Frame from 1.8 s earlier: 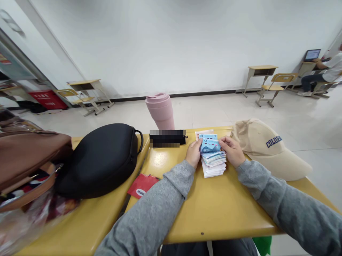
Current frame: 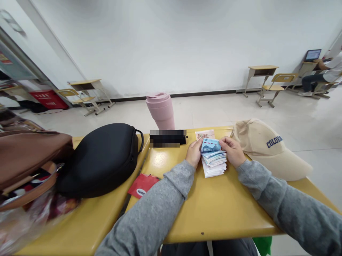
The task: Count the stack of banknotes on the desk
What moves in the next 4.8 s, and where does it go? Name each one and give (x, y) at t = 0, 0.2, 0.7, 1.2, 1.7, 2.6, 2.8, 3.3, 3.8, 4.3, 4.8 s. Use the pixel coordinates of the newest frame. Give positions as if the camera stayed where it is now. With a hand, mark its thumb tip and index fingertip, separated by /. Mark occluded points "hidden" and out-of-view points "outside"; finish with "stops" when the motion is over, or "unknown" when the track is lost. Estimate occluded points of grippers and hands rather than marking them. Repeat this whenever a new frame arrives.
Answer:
left hand: (202, 138)/(206, 143) (203, 138)/(206, 143) (203, 138)/(206, 143) (203, 138)/(206, 143) (203, 138)/(206, 143) (208, 141)/(209, 140) (209, 142)/(209, 141) (202, 137)/(206, 139) stops

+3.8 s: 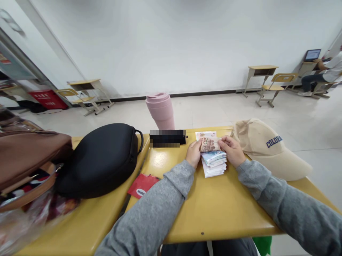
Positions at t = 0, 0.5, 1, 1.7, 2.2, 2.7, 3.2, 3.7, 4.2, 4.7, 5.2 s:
left hand: (203, 138)/(206, 141) (204, 138)/(207, 141) (204, 139)/(207, 141) (207, 140)/(208, 141) (209, 141)/(209, 141) (202, 138)/(206, 140) (202, 138)/(207, 140) (203, 138)/(207, 141) (203, 138)/(206, 141) (203, 138)/(206, 140) (209, 142)/(212, 141)

